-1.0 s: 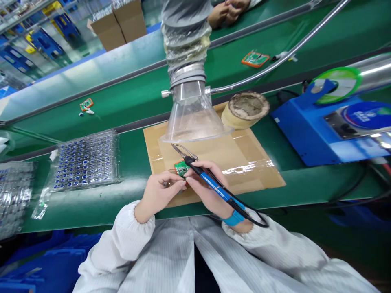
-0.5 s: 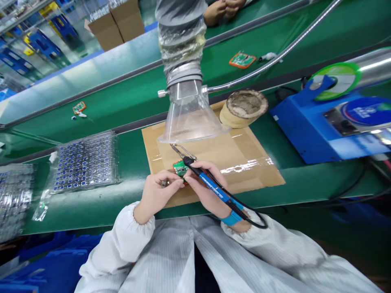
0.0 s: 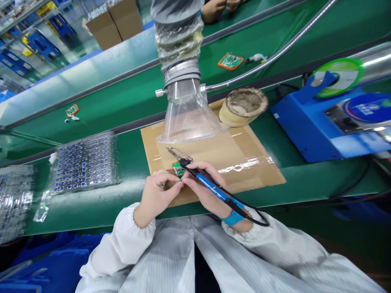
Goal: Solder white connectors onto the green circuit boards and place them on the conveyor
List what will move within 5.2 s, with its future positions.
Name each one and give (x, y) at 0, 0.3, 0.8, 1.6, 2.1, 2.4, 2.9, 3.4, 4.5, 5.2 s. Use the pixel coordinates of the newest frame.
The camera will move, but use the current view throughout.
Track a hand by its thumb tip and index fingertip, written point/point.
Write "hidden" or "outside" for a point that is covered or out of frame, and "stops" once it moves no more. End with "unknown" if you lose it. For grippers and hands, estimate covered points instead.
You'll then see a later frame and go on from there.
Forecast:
blue and black soldering iron: (206, 181) (204, 181) (202, 183) (227, 192) (221, 194) (221, 194) (221, 195) (235, 187) (257, 177) (248, 178)
green circuit board in orange case: (179, 168) (179, 169) (177, 168) (175, 168) (176, 167) (176, 167) (177, 168) (177, 168) (56, 107) (56, 107)
left hand: (182, 183)/(182, 186) (181, 185)/(180, 189) (179, 184)/(179, 188) (170, 174)/(172, 180) (170, 174)/(171, 180) (170, 174)/(170, 180) (171, 174)/(169, 180) (170, 174)/(169, 180) (110, 124)/(109, 123) (78, 168)/(82, 165)
right hand: (184, 178)/(188, 168) (181, 179)/(187, 170) (181, 178)/(184, 172) (206, 186)/(205, 182) (201, 186)/(200, 184) (200, 187)/(200, 184) (200, 188)/(199, 184) (212, 180)/(212, 177) (232, 168)/(231, 168) (224, 171)/(230, 173)

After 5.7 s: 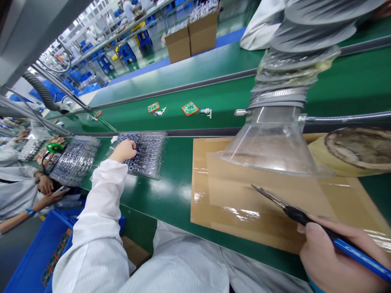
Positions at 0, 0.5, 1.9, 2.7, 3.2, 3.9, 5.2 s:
blue and black soldering iron: (342, 244) (345, 246) (356, 253) (246, 230) (267, 221) (271, 226) (281, 230)
green circuit board in orange case: (190, 108) (190, 108) (206, 100) (245, 207) (248, 195) (260, 194) (254, 193)
left hand: (133, 151)/(135, 151) (132, 149)/(132, 150) (190, 115)/(185, 120) (207, 185)/(214, 167) (180, 172)/(176, 176) (235, 209)/(228, 214) (238, 212)/(237, 217)
right hand: (303, 217)/(306, 221) (300, 216)/(308, 220) (310, 224)/(314, 223) (231, 216)/(230, 201) (249, 209)/(254, 195) (238, 212)/(249, 200) (244, 211)/(256, 204)

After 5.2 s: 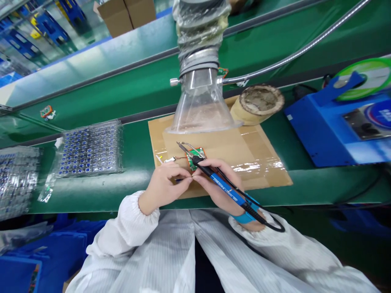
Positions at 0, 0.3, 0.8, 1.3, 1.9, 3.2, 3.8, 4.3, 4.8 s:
blue and black soldering iron: (219, 181) (219, 177) (238, 175) (240, 182) (235, 183) (236, 185) (236, 184) (239, 180) (238, 179)
left hand: (191, 178)/(191, 183) (191, 175)/(191, 180) (182, 161)/(182, 165) (183, 159)/(183, 165) (182, 159)/(182, 164) stops
right hand: (194, 176)/(200, 167) (194, 173)/(199, 163) (214, 165)/(219, 157) (216, 174)/(217, 170) (214, 175)/(214, 172) (214, 176)/(215, 172) (214, 175)/(214, 172) (215, 173)/(216, 170) (215, 172)/(216, 169)

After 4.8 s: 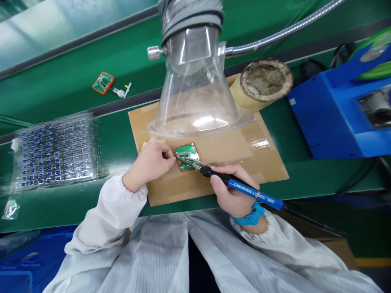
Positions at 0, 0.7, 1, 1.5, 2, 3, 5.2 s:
blue and black soldering iron: (237, 185) (243, 188) (236, 186) (238, 189) (233, 191) (311, 152) (223, 183)
circuit board in orange and white case: (103, 82) (103, 82) (103, 82) (103, 82) (103, 82) (103, 82) (32, 84)
left hand: (170, 158)/(169, 164) (170, 158)/(169, 164) (170, 158)/(169, 164) (170, 158)/(169, 164) (170, 158)/(169, 164) (169, 159)/(170, 164) (45, 86)/(53, 95)
right hand: (210, 176)/(210, 172) (213, 178)/(214, 173) (209, 177)/(210, 174) (211, 178)/(212, 176) (206, 180)/(207, 177) (289, 135)/(299, 123) (199, 175)/(203, 159)

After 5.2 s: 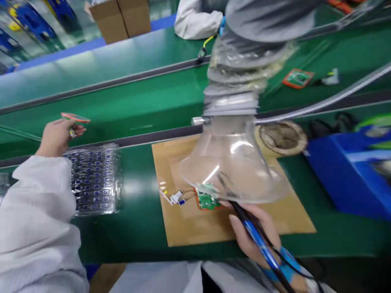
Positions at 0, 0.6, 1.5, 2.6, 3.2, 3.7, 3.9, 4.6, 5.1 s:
blue and black soldering iron: (257, 236) (245, 229) (285, 252) (289, 251) (296, 252) (296, 252) (297, 253) (289, 258) (280, 258)
green circuit board in orange case: (208, 197) (232, 213) (228, 201) (228, 200) (228, 201) (227, 201) stops
circuit board in orange and white case: (75, 119) (168, 171) stops
left hand: (85, 121)/(89, 127) (194, 197)/(194, 196) (202, 198)/(202, 203) (202, 199)/(201, 207) stops
right hand: (225, 219)/(231, 204) (227, 218)/(229, 202) (253, 234)/(254, 228) (256, 234)/(256, 227) (259, 235)/(260, 226) (261, 235)/(263, 227) (261, 235)/(262, 227) (257, 239)/(259, 234) (248, 237)/(250, 235)

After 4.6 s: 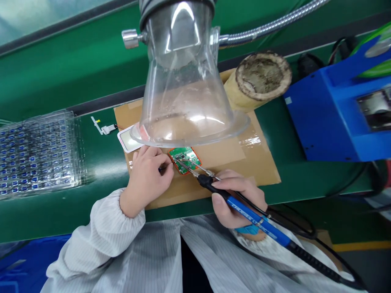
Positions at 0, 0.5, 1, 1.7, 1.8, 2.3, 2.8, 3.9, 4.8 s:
blue and black soldering iron: (237, 205) (229, 207) (239, 208) (248, 203) (249, 203) (260, 204) (250, 197) (211, 188) (201, 184)
green circuit board in orange case: (185, 159) (177, 159) (177, 159) (195, 158) (197, 158) (216, 162) (49, 76) hidden hidden
green circuit board in orange case: (223, 17) (223, 17) (223, 17) (223, 17) (223, 17) (223, 17) (223, 17) (175, 174) (176, 170)
left hand: (168, 164)/(169, 171) (168, 163)/(169, 171) (168, 163)/(169, 171) (168, 163)/(169, 170) (168, 163)/(168, 170) (163, 167)/(159, 171) (43, 76)/(44, 85) (128, 174)/(134, 164) (29, 139)/(41, 141)
right hand: (212, 192)/(213, 187) (204, 192)/(204, 190) (214, 192)/(216, 190) (222, 189)/(223, 185) (221, 189)/(223, 185) (228, 190)/(233, 184) (221, 186)/(227, 182) (194, 181)/(193, 168) (183, 181)/(183, 164)

